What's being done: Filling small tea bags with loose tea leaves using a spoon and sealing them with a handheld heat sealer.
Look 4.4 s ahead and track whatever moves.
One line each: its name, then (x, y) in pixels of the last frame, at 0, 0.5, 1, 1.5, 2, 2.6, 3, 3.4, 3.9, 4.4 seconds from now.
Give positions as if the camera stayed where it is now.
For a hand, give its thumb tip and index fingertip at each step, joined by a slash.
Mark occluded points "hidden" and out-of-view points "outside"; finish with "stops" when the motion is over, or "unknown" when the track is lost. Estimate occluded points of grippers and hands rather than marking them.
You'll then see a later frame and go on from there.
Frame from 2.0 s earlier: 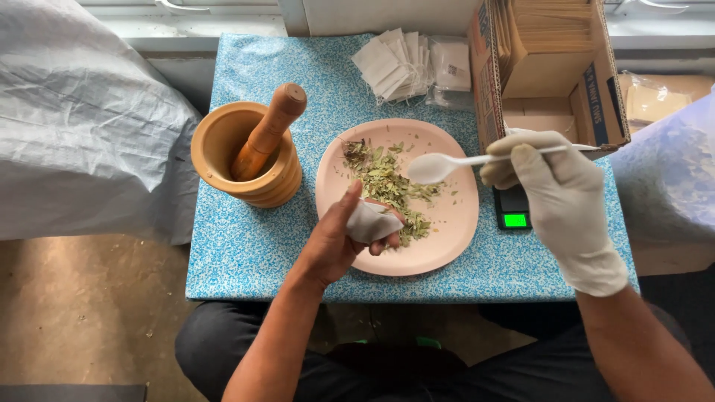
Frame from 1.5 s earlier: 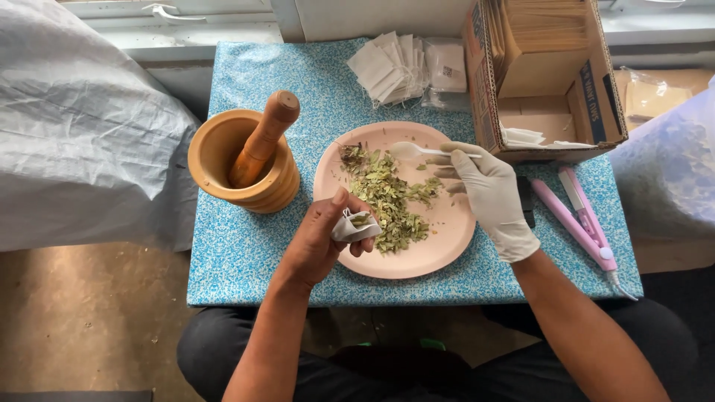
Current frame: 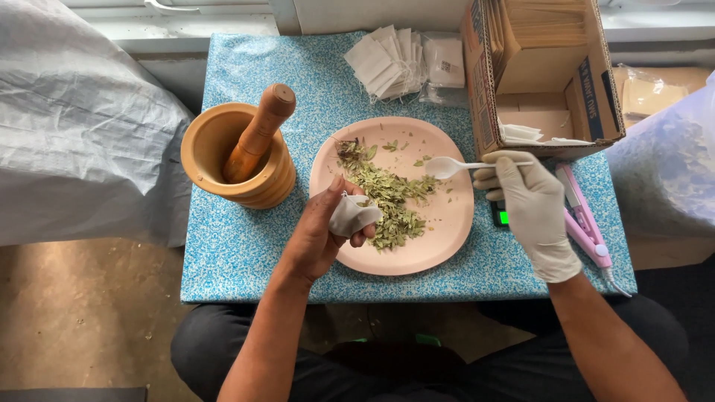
white plastic spoon: (470, 165) (444, 183) (451, 180) (458, 189) (445, 187) (466, 172) (438, 186) (416, 208) (429, 195) (425, 213)
small white tea bag: (353, 217) (356, 215) (356, 216) (357, 217) (358, 219) (365, 222) (368, 225) (371, 224) (383, 220) (391, 223)
left hand: (337, 177)/(365, 197) (340, 178)/(367, 198) (342, 178)/(368, 199) (343, 178)/(368, 199) (344, 181)/(369, 201) (355, 184)/(375, 205) (359, 187)/(377, 206) (359, 185)/(380, 208) (397, 249)/(406, 219) (395, 252)/(415, 217)
right hand: (501, 156)/(486, 159) (469, 167)/(455, 174) (487, 161)/(472, 167) (478, 176)/(464, 182) (473, 170)/(458, 176) (514, 151)/(488, 161) (483, 167)/(458, 172) (444, 210)/(426, 200) (455, 192)/(439, 187) (443, 217)/(428, 208)

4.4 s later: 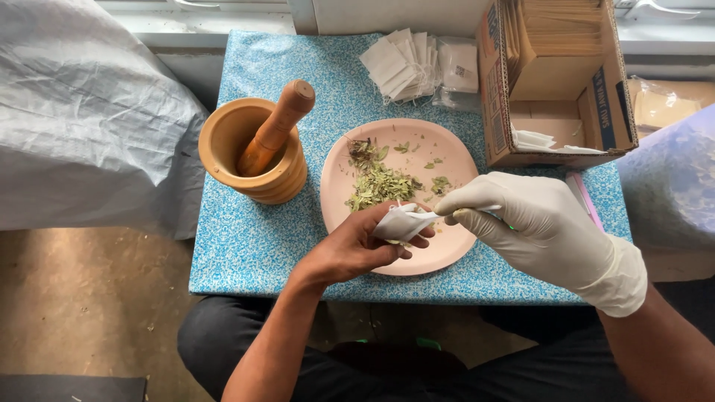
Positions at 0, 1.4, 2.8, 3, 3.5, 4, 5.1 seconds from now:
white plastic spoon: (440, 213) (454, 204) (448, 204) (454, 201) (464, 195) (483, 174) (471, 192)
small white tea bag: (402, 223) (411, 225) (355, 197) (359, 199) (370, 210) (380, 222) (360, 213)
left hand: (406, 252)/(426, 218) (392, 216)/(425, 236) (326, 187)/(373, 190) (333, 187)/(378, 197) (350, 190)/(388, 214) (367, 197)/(393, 236) (318, 167)/(373, 200)
right hand: (458, 218)/(443, 208) (482, 198)/(464, 192) (471, 190)/(457, 196) (482, 183)/(466, 191) (499, 178)/(482, 184) (530, 154)/(506, 163) (503, 177)/(487, 183)

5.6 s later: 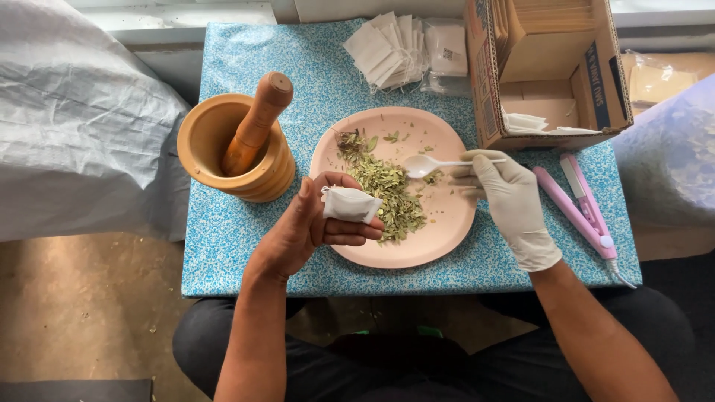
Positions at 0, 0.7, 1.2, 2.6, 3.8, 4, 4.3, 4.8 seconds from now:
white plastic spoon: (447, 163) (464, 181) (460, 207) (458, 192) (442, 190) (428, 208) (468, 182) (460, 212)
small white tea bag: (351, 204) (350, 211) (352, 210) (364, 220) (386, 219) (387, 220) (372, 207) (347, 196)
left hand: (301, 176)/(358, 189) (311, 173)/(360, 196) (318, 176)/(363, 194) (341, 182)/(373, 207) (382, 219)/(395, 218) (388, 246)/(401, 226) (376, 231)/(393, 222) (363, 215)/(370, 210)
right hand: (473, 155)/(460, 156) (489, 172)/(474, 175) (484, 191)/(471, 200) (495, 172)/(477, 179) (477, 183)/(454, 179) (456, 215)/(440, 204) (505, 185)/(487, 174) (485, 192)/(471, 203)

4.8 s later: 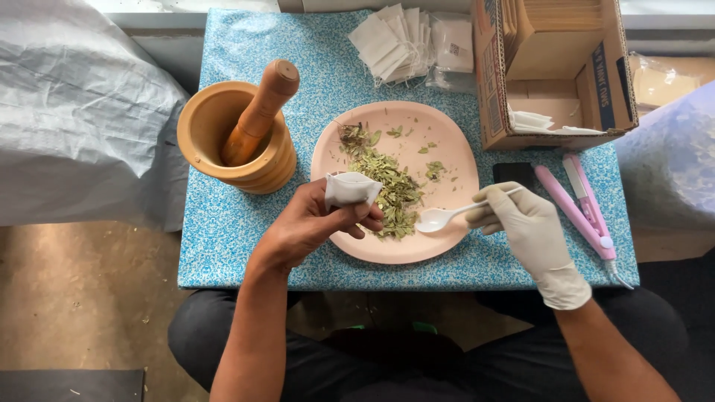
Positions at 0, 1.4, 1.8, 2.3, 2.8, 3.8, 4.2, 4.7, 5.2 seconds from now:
white plastic spoon: (464, 209) (445, 194) (472, 174) (458, 170) (450, 173) (465, 192) (443, 211) stops
small white tea bag: (352, 190) (361, 199) (374, 209) (379, 215) (378, 213) (365, 184) (360, 185) (381, 213) (414, 252)
left hand: (368, 209)/(375, 205) (337, 172)/(381, 211) (358, 181)/(385, 228) (366, 183)/(390, 232) (362, 179)/(390, 239) (348, 171)/(387, 187) (379, 211)/(393, 185) (394, 236)/(409, 229) (417, 274)/(428, 276)
right hand: (490, 189)/(475, 200) (476, 178)/(458, 183) (521, 155)/(496, 163) (508, 143)/(480, 154) (495, 154)/(469, 161) (493, 182)/(479, 183) (461, 219)/(460, 209) (453, 240)/(455, 223) (447, 281)/(443, 248)

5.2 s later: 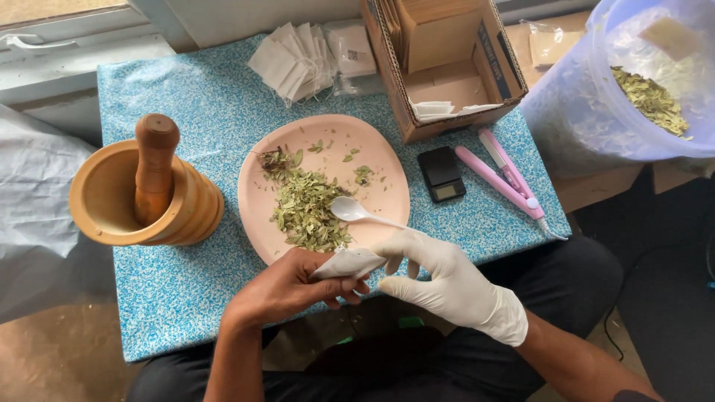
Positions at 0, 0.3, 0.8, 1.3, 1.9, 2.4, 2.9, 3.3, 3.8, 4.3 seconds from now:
small white tea bag: (349, 265) (353, 270) (295, 227) (285, 212) (306, 222) (287, 214) (268, 209) (270, 209) (276, 211) (283, 212)
left hand: (353, 286)/(369, 284) (362, 295)/(357, 300) (306, 250)/(323, 248) (298, 228)/(314, 233) (319, 244)/(332, 235) (301, 230)/(318, 220) (273, 218)/(298, 209) (277, 218)/(300, 208) (294, 226)/(310, 211) (304, 228)/(319, 215)
right hand: (382, 286)/(372, 254) (371, 268)/(370, 269) (512, 165)/(482, 162) (479, 179)/(460, 187) (514, 155)/(495, 149) (496, 153)/(481, 157) (490, 168)/(472, 181) (479, 167)/(461, 178) (525, 160)/(501, 161) (495, 186)/(468, 156)

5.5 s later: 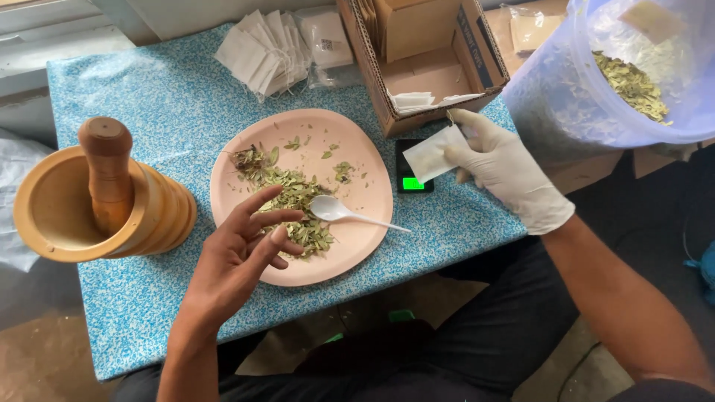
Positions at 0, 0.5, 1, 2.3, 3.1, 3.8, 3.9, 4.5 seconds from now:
left hand: (284, 232)/(281, 186) (276, 237)/(272, 189) (270, 239)/(266, 192) (272, 242)/(270, 195) (273, 243)/(274, 196) (272, 243)/(274, 198) stops
right hand: (443, 150)/(446, 113) (459, 166)/(457, 122) (470, 189)/(491, 130) (478, 184)/(466, 183) (472, 185)/(454, 172) (470, 185)/(449, 168) stops

